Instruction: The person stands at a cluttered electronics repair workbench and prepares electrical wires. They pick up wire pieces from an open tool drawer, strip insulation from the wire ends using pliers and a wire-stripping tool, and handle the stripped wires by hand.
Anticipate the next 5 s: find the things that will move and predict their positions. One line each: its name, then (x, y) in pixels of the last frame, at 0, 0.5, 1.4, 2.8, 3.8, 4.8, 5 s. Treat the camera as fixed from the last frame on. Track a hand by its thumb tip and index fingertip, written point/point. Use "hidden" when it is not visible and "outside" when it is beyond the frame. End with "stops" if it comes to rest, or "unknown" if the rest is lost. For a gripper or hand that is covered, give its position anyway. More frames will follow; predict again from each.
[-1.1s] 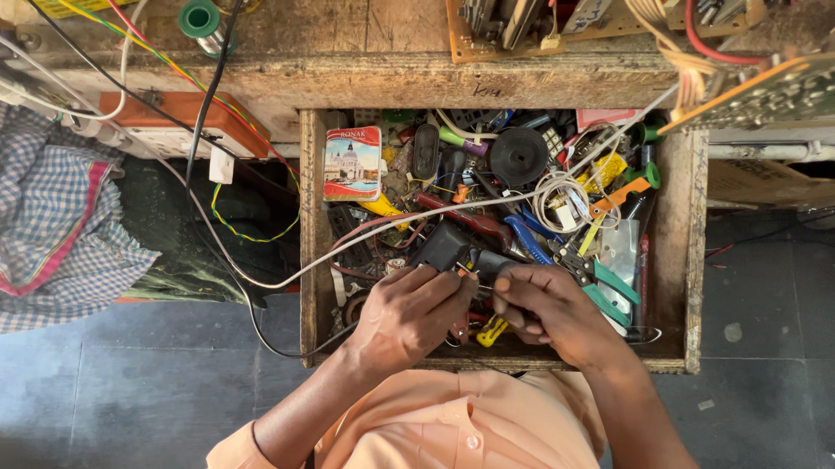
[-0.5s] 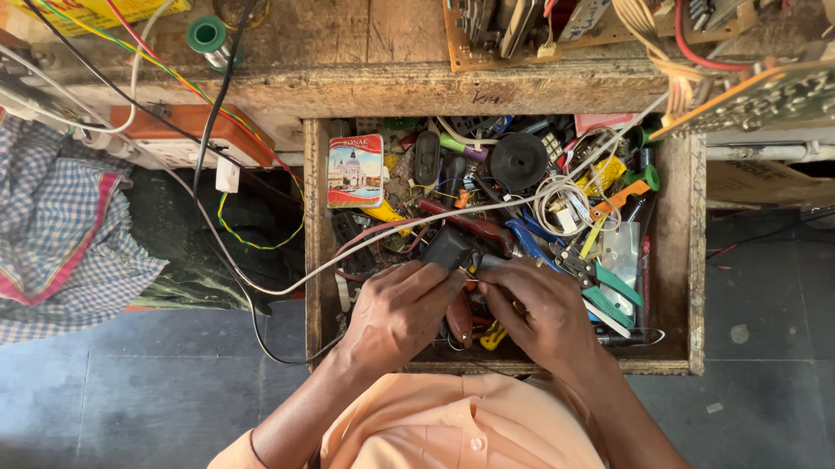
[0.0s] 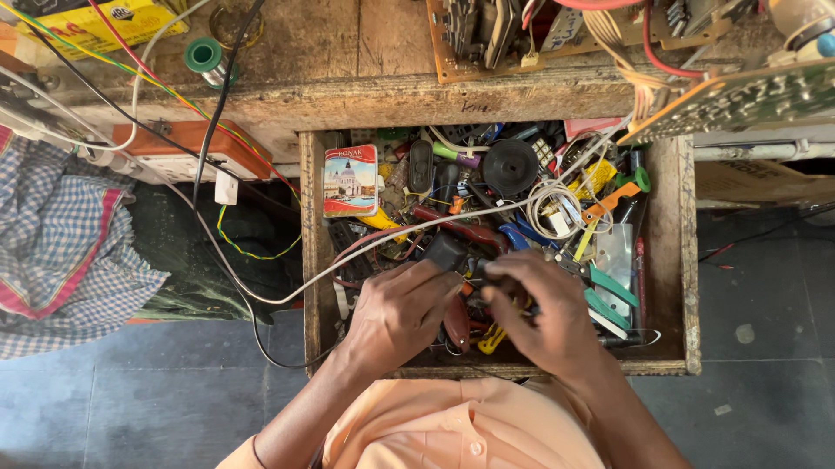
left hand: (447, 297)/(457, 277) (446, 297)/(457, 279) (448, 294)/(455, 279) (467, 305)/(470, 290) (471, 303)/(476, 291) stops
right hand: (493, 294)/(492, 274) (478, 293)/(483, 281) (478, 291)/(478, 276) (488, 293)/(490, 274) (496, 301)/(497, 282) (498, 295)/(513, 287) (500, 294)/(511, 282)

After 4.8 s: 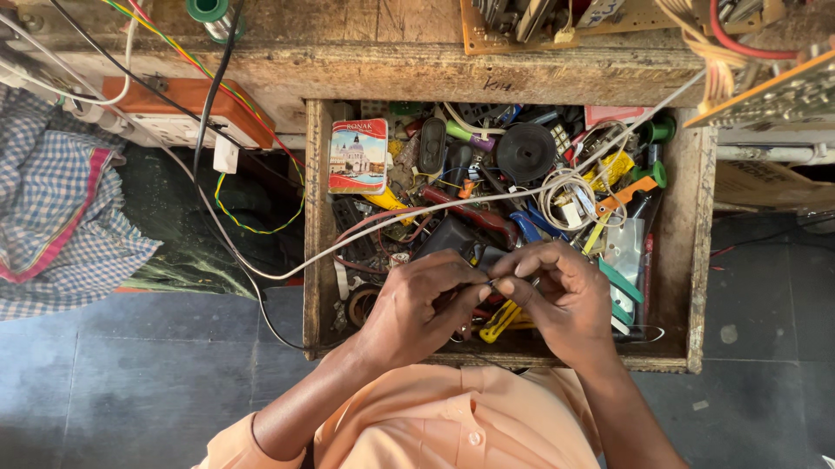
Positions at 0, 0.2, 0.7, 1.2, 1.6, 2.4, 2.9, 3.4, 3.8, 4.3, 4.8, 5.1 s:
black electrical cable: (256, 289) (256, 290) (257, 290) (256, 291) (257, 291) (256, 289) (198, 158) (175, 151) (181, 144) (174, 150) (179, 148) (180, 146)
flat black plastic piece: (352, 224) (352, 224) (352, 224) (352, 224) (352, 224) (352, 224) (352, 224) (351, 227) (350, 230) (349, 233) (434, 308) (535, 293)
red and black wire piece: (368, 219) (368, 219) (368, 219) (368, 219) (368, 219) (368, 219) (368, 219) (383, 216) (396, 213) (351, 199) (390, 236) (394, 222)
left hand: (482, 294)/(484, 281) (481, 289)/(483, 283) (487, 299)/(486, 290) (484, 297)/(484, 286) (481, 293)/(481, 284) (457, 266)/(455, 264) (289, 220)/(294, 218) (360, 255)/(346, 211) (367, 238)/(354, 192) (322, 207)/(313, 192) (363, 244)/(349, 229) (374, 255)/(375, 228)
right hand: (503, 283)/(520, 276) (506, 282)/(519, 271) (511, 291)/(514, 288) (499, 287)/(511, 271) (500, 284)/(512, 266) (527, 264)/(531, 243) (534, 259)/(535, 253) (504, 272)/(499, 267) (477, 299)/(466, 287) (385, 271)/(343, 226) (449, 339)/(449, 292) (562, 320)/(533, 247)

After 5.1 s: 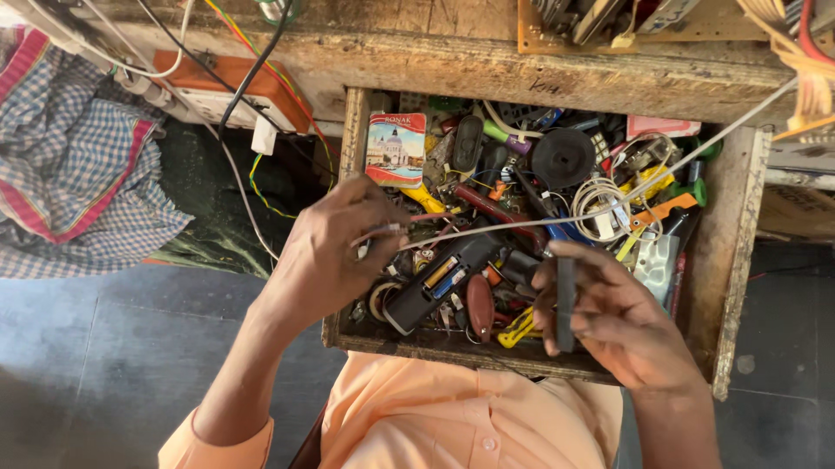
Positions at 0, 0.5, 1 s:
long grey-white cable: (415, 244) (409, 148) (418, 105)
red and black wire piece: (424, 218) (391, 218) hidden
dark red handled tool: (500, 214) (500, 214) (484, 264)
left hand: (400, 249)/(404, 222) (350, 179)/(336, 173) (355, 153)/(346, 155)
right hand: (588, 333)/(563, 256) (538, 256)/(517, 221) (560, 242)/(510, 190)

